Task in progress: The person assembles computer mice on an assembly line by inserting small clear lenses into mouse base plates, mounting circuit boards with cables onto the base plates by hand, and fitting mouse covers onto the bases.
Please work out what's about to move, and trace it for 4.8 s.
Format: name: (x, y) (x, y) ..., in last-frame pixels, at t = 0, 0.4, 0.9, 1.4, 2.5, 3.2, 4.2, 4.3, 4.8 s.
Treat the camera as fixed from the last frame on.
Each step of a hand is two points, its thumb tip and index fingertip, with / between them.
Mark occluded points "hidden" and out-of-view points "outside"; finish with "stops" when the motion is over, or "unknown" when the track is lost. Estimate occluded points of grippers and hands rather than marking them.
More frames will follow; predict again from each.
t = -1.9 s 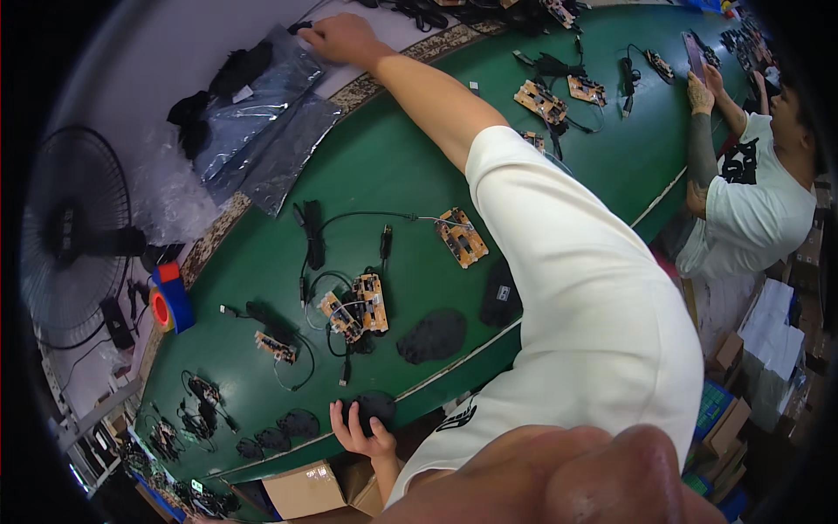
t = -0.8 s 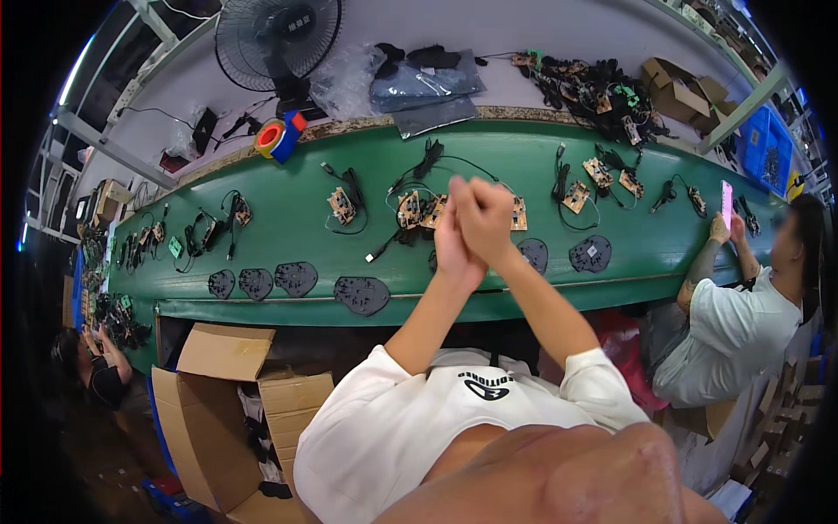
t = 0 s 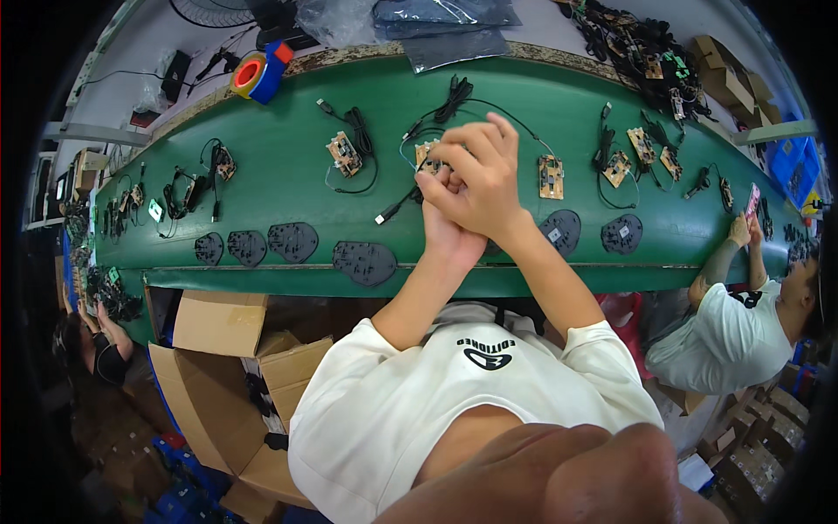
black mouse base plate: (364, 262) (364, 262) (364, 262) hidden (356, 224) (362, 252) stops
handful of small clear lenses: hidden hidden (438, 231) hidden hidden hidden hidden hidden (341, 243)
small clear lens: hidden hidden hidden hidden hidden (421, 297) (372, 214) (373, 212) hidden
left hand: (444, 167)/(467, 154) (429, 141)/(455, 129) (432, 189)/(437, 219) (327, 215)/(349, 247) (349, 210)/(338, 224) (414, 261)/(441, 279) (304, 213)/(330, 230) (301, 214)/(327, 229) (312, 221)/(342, 235)
right hand: (421, 178)/(440, 163) (396, 154)/(407, 123) (529, 31)/(533, 29) (559, 50)/(564, 53) (503, 199)/(515, 195) (429, 305)/(429, 295) (375, 213)/(382, 207) (376, 214)/(383, 207) (371, 226)/(369, 207)

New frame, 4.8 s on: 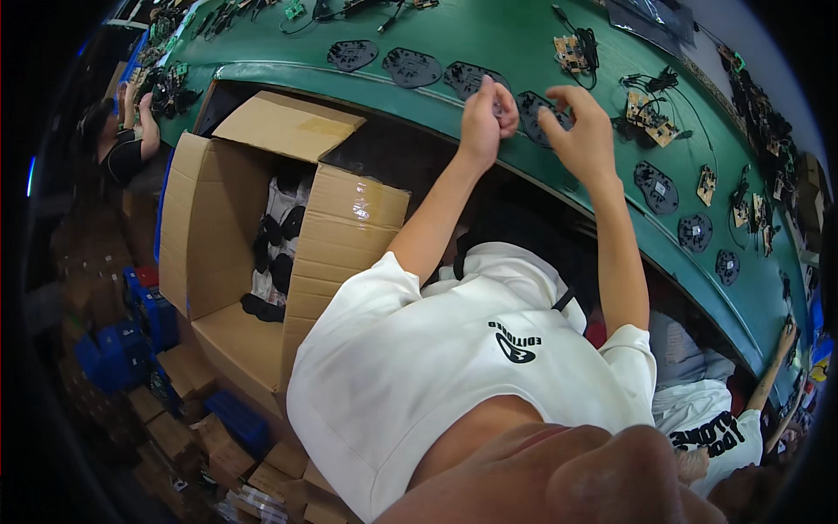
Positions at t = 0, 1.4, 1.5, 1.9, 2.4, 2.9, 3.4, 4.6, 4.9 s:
black mouse base plate: (412, 67) (412, 67) (412, 67) (412, 67) (412, 67) (412, 67) (412, 67) (412, 67) (431, 62)
small clear lens: hidden (499, 110) (497, 108) (494, 92) stops
small clear lens: hidden hidden hidden hidden hidden hidden (435, 67) (406, 72) (413, 68)
left hand: (483, 75)/(505, 106) (495, 100)/(505, 110) (493, 101)/(504, 112) (437, 83)/(460, 88) (484, 83)/(516, 88) (566, 128)/(580, 140) (433, 68)/(434, 70) (404, 80)/(395, 72) (407, 71)/(393, 69)
right hand: (541, 113)/(547, 98) (505, 116)/(503, 110) (505, 112)/(504, 108) (493, 89)/(502, 87) (502, 122)/(501, 105) (570, 151)/(575, 147) (580, 164)/(579, 161) (600, 188)/(596, 184) (597, 187)/(593, 184)

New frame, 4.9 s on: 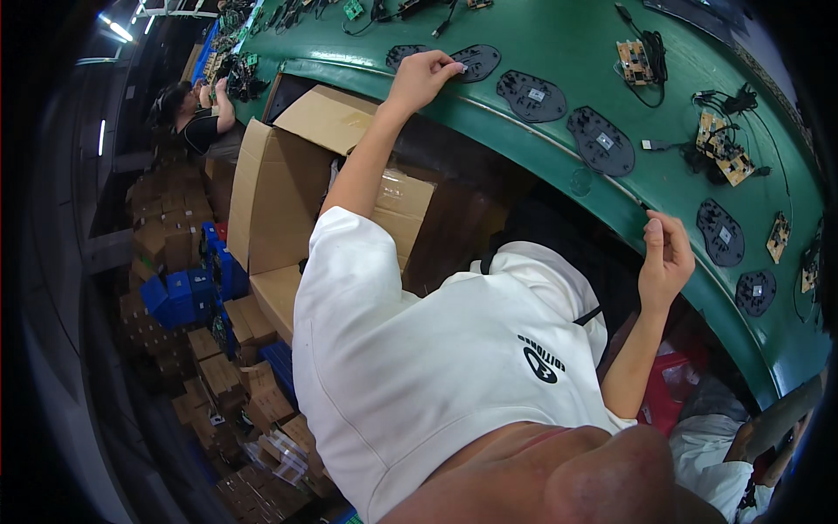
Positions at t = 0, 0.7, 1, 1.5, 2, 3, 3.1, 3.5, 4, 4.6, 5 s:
black mouse base plate: (474, 63) (463, 54) (461, 54) (458, 70) stops
small clear lens: hidden hidden hidden hidden hidden (474, 109) (405, 62) (403, 51) (391, 56) (403, 60) (405, 64)
left hand: (462, 68)/(449, 65) (450, 54)/(445, 48) (462, 51)/(451, 38) (462, 67)/(458, 48) (502, 92)/(540, 109) (475, 102)/(484, 119) (404, 59)/(417, 70) (402, 49)/(410, 40) (379, 48)/(392, 43) (405, 49)/(398, 57) (398, 55)/(394, 68)
right hand: (652, 219)/(648, 213) (645, 213)/(643, 210) (642, 212)/(640, 208) (636, 209)/(636, 206) (528, 152)/(539, 128) (515, 129)/(521, 143) (531, 136)/(534, 148) (588, 159)/(583, 166) (589, 163)/(582, 169) (575, 166)/(571, 169) (568, 164)/(565, 170)

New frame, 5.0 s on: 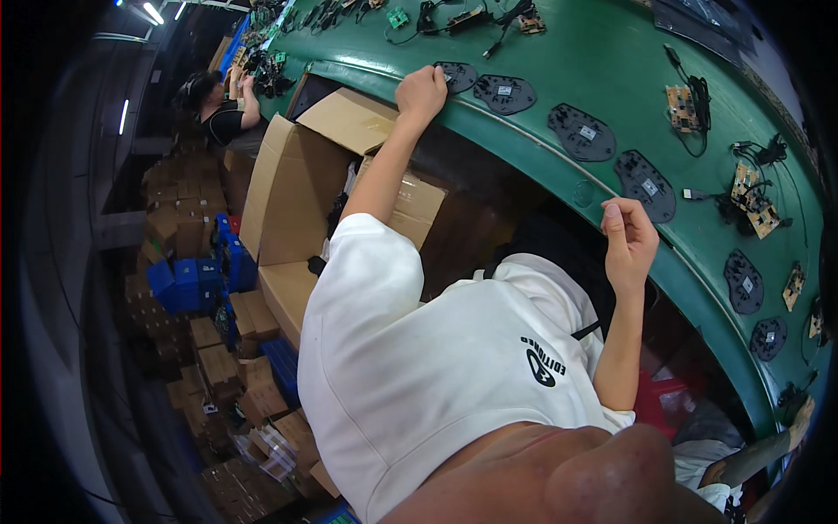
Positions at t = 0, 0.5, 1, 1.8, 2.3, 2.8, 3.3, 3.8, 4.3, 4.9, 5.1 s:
small clear lens: (446, 77) (449, 73) (452, 73) (469, 71) stops
left hand: (439, 67)/(433, 80) (442, 62)/(432, 73) (456, 70)/(447, 67) (449, 54)/(449, 58) (753, 107)/(759, 105) (678, 66)/(692, 54) (556, 126)/(563, 116) (567, 116)/(566, 108) (576, 102)/(573, 92) (573, 113)/(570, 100) (553, 131)/(551, 126)
right hand: (609, 203)/(604, 208) (602, 201)/(599, 204) (598, 199)/(595, 202) (592, 193)/(590, 198) (586, 206)/(586, 210) (602, 233)/(604, 237) (666, 286)/(666, 287) (660, 255)/(674, 254) (651, 267)/(660, 267) (643, 284)/(648, 285) (636, 276)/(639, 279)

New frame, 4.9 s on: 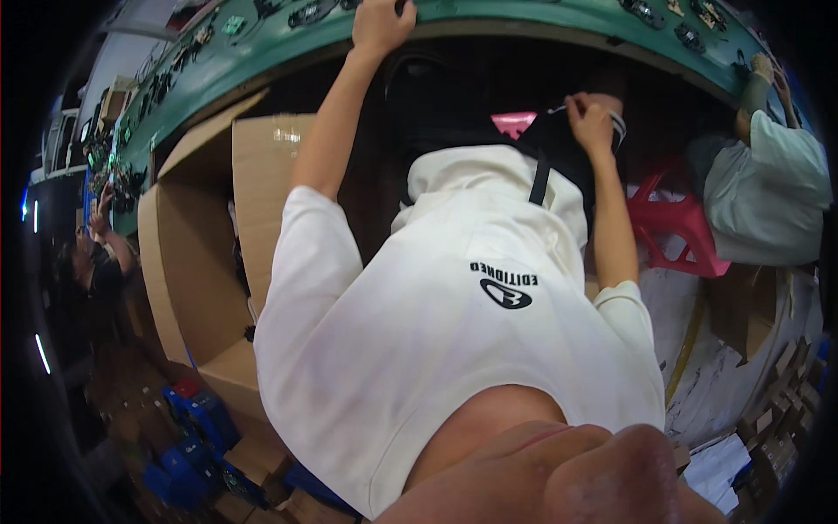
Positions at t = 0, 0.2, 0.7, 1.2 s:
left hand: (409, 1)/outside (402, 22)/(398, 21) (405, 32)/(401, 30) (395, 31)/(391, 30)
right hand: (567, 97)/(571, 100) (555, 101)/(559, 106) (550, 88)/(557, 80) (553, 89)/(555, 81)

